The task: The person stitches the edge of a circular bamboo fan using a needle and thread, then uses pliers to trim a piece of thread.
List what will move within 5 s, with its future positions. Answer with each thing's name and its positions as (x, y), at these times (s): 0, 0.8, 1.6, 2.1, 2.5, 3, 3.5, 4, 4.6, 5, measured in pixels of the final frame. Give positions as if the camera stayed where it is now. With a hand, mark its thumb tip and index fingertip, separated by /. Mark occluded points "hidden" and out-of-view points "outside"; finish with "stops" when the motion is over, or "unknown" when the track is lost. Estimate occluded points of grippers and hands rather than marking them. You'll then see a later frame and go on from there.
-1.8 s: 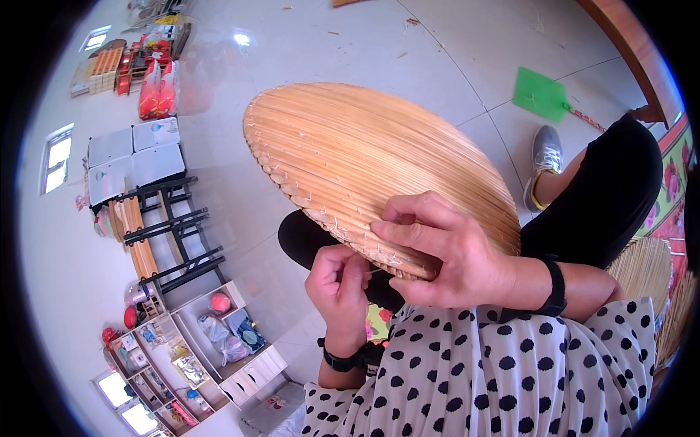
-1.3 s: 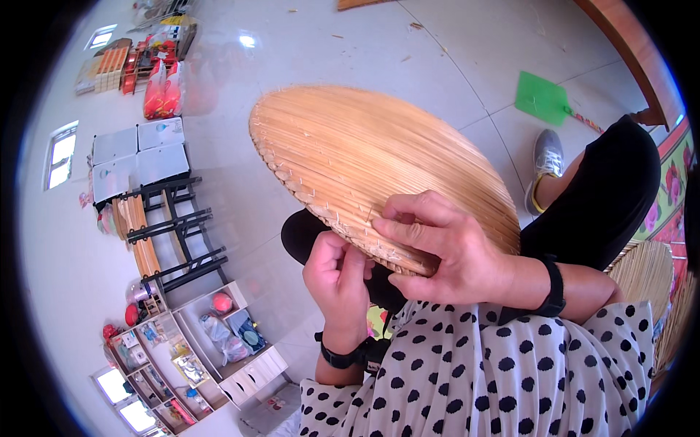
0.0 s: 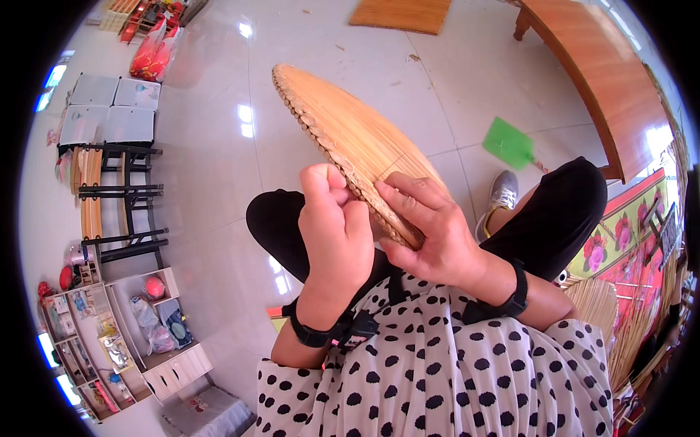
round bamboo fan: (361, 147) (400, 113) (479, 110) (455, 100) (436, 77) (440, 95) (441, 117) (434, 116) stops
dark metal pliers: hidden (343, 171) (343, 171) (354, 160) (350, 171) (333, 104) (412, 86) (443, 89) stops
sewing needle with white thread: hidden (430, 38) (430, 38) (430, 38) (430, 38) (430, 38) (437, 49) (444, 61) (441, 59) (389, 49)
left hand: (350, 194)/(341, 178) (362, 80)/(354, 65) (328, 86)/(327, 87) (377, 158)/(367, 167) (364, 169)/(360, 174) (350, 107)/(355, 107) (437, 120)/(434, 82) (460, 135)/(454, 93) (458, 129)/(455, 104) (463, 126)/(461, 111)
right hand: (392, 239)/(384, 182) (490, 91)/(492, 63) (525, 29)/(535, 37) (524, 57)/(529, 52) (506, 86)/(512, 73) (494, 111)/(509, 111) (479, 69)/(505, 79) (481, 73)/(504, 83) (477, 81)/(503, 91) (474, 67)/(502, 82)

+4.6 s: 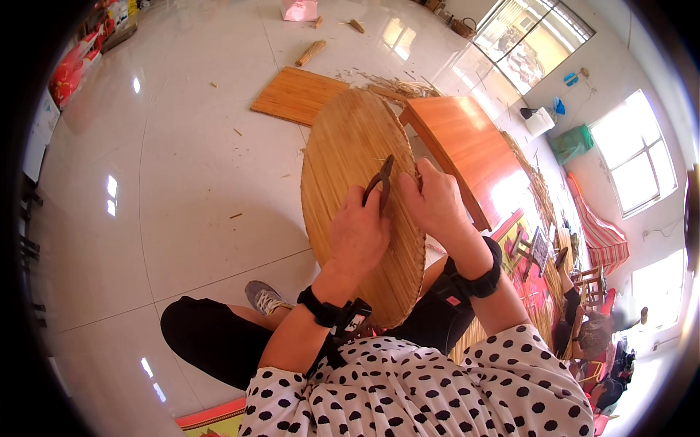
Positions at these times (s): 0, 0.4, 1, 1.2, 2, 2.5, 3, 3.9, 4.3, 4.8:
round bamboo fan: (363, 205) (364, 206) (374, 212) (372, 204) (364, 207) (369, 191) (370, 199) (361, 209) (359, 199) (360, 199)
dark metal pliers: (381, 180) (383, 181) (283, 171) (328, 175) (262, 229) (256, 256) stops
sewing needle with white thread: (386, 160) (361, 148) (307, 125) (333, 148) (371, 158) (371, 159) (364, 158) (345, 161) (326, 164) (131, 223)
left hand: (380, 214)/(378, 195) (384, 211)/(383, 200) (301, 202)/(308, 192) (320, 213)/(330, 202) (267, 242)/(265, 235) (265, 262)/(253, 257) (352, 172)/(356, 164) (346, 176)/(342, 169) (316, 176)/(316, 177) (114, 224)/(117, 228)
right hand: (405, 176)/(420, 183) (403, 166)/(418, 176) (421, 164)/(431, 166) (403, 167)/(420, 141) (394, 174)/(395, 168) (391, 176)/(391, 170) (380, 174)/(381, 171) (374, 183)/(393, 153) (352, 210)/(390, 163) (336, 239)/(351, 192)

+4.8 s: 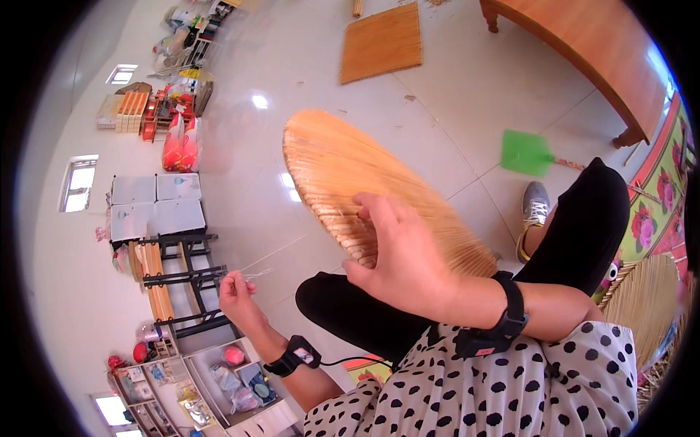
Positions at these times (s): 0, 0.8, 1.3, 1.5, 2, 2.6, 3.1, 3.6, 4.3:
round bamboo fan: (383, 202) (384, 193) (377, 184) (379, 177) (381, 179) (378, 182) (387, 184) (386, 182) (389, 177)
sewing needle with white thread: (241, 273) (300, 234) (305, 235) (307, 235) (312, 235) (327, 203) (349, 171) (376, 176) (374, 176)
left hand: (235, 274)/(239, 275) (316, 239)/(325, 242) (306, 231)/(322, 237) (307, 228)/(317, 239) (296, 224)/(311, 232) (322, 203)/(331, 184) (364, 202)/(354, 186) (376, 193)/(374, 194) (377, 198)/(374, 191)
right hand: (356, 260)/(364, 203) (367, 261)/(367, 203) (369, 260)/(368, 193) (370, 260)/(365, 195) (374, 264)/(364, 197) (422, 207)/(405, 158) (427, 173)/(417, 141) (411, 166)/(409, 134) (422, 166)/(418, 134)

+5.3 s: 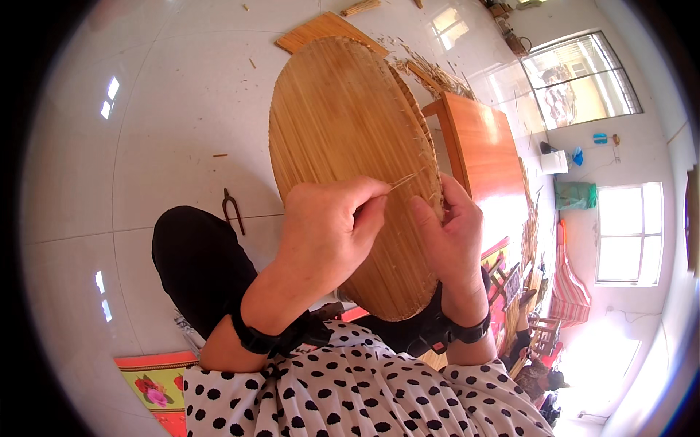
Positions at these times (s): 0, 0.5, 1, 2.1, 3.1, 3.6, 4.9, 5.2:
round bamboo fan: (359, 177) (337, 186) (288, 219) (296, 206) (313, 208) (319, 222) (384, 196) (363, 195)
sewing needle with white thread: (400, 182) (322, 215) (202, 298) hidden hidden hidden hidden hidden
left hand: (380, 201)/(381, 195) (290, 235)/(297, 223) (186, 289)/(189, 277) (205, 265)/(209, 257) (228, 251)/(228, 254) (244, 236)/(233, 237) (319, 137)/(323, 118) (221, 189)/(211, 193)
right hand: (417, 200)/(422, 172) (348, 269)/(360, 196) (273, 320)/(266, 234) (284, 311)/(275, 229) (302, 304)/(293, 224) (296, 303)/(292, 226) (439, 118)/(435, 121) (443, 146)/(442, 139)

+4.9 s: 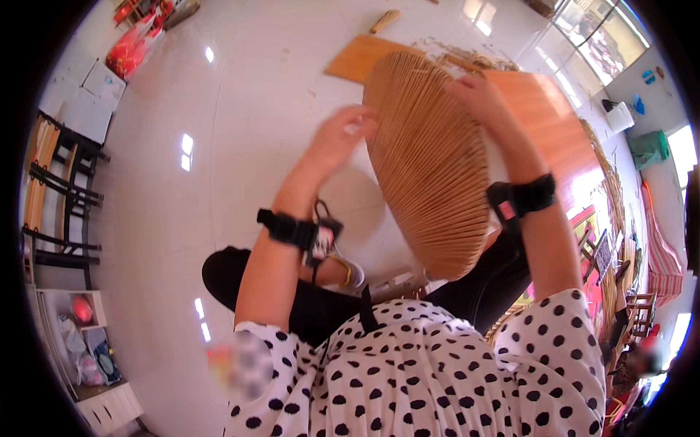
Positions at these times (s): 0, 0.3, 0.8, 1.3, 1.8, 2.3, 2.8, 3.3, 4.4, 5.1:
round bamboo fan: (429, 162) (406, 160) (403, 126) (413, 138) (416, 145) (414, 148) (414, 150) (417, 157) (426, 161) (431, 157)
dark metal pliers: (320, 209) (320, 209) (316, 206) (328, 130) (403, 109) (405, 107) (406, 108) (418, 114) (328, 192) (328, 218)
left hand: (361, 127)/(363, 115) (307, 202)/(300, 207) (333, 227)/(323, 229) (343, 151)/(347, 148) (413, 144)/(410, 125) (412, 143)/(410, 120) (406, 146)/(407, 121) (417, 142)/(419, 122) (338, 199)/(334, 195) (334, 226)/(327, 221)
right hand: (443, 84)/(449, 90) (448, 102)/(451, 99) (451, 102)/(449, 89) (455, 112)/(461, 107) (449, 104)/(458, 104) (448, 109)/(456, 107) (444, 111)/(456, 113) (446, 102)/(459, 113) (470, 98)/(476, 111) (483, 97)/(483, 112)

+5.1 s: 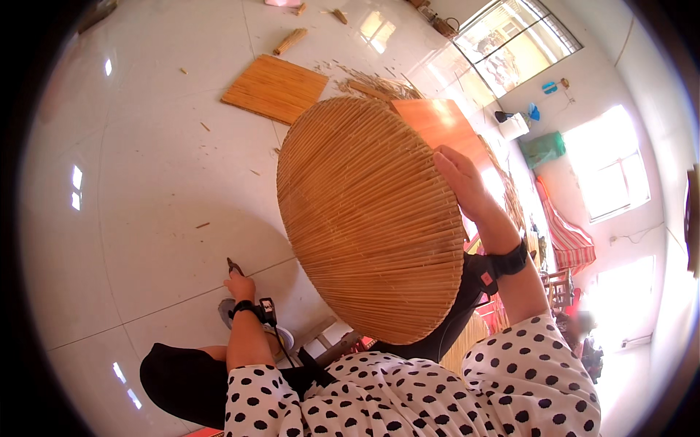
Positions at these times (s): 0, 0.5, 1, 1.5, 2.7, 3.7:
round bamboo fan: (371, 219) (366, 229) (370, 229) (318, 203) (343, 174) (355, 181)
dark metal pliers: (235, 270) (231, 270) (231, 270) (231, 270) (233, 270) (273, 176)
sewing needle with white thread: hidden hidden hidden (359, 137) (409, 134) (410, 137)
left hand: (244, 279)/(235, 273) (267, 206)/(250, 192) (396, 292)/(391, 235) (192, 190)/(201, 157) (253, 277)/(237, 274) (282, 196)/(286, 186)
right hand: (435, 154)/(429, 167) (417, 157)/(414, 167) (410, 135)/(404, 157) (407, 153)/(414, 139) (414, 155)/(419, 150) (407, 151)/(413, 150)

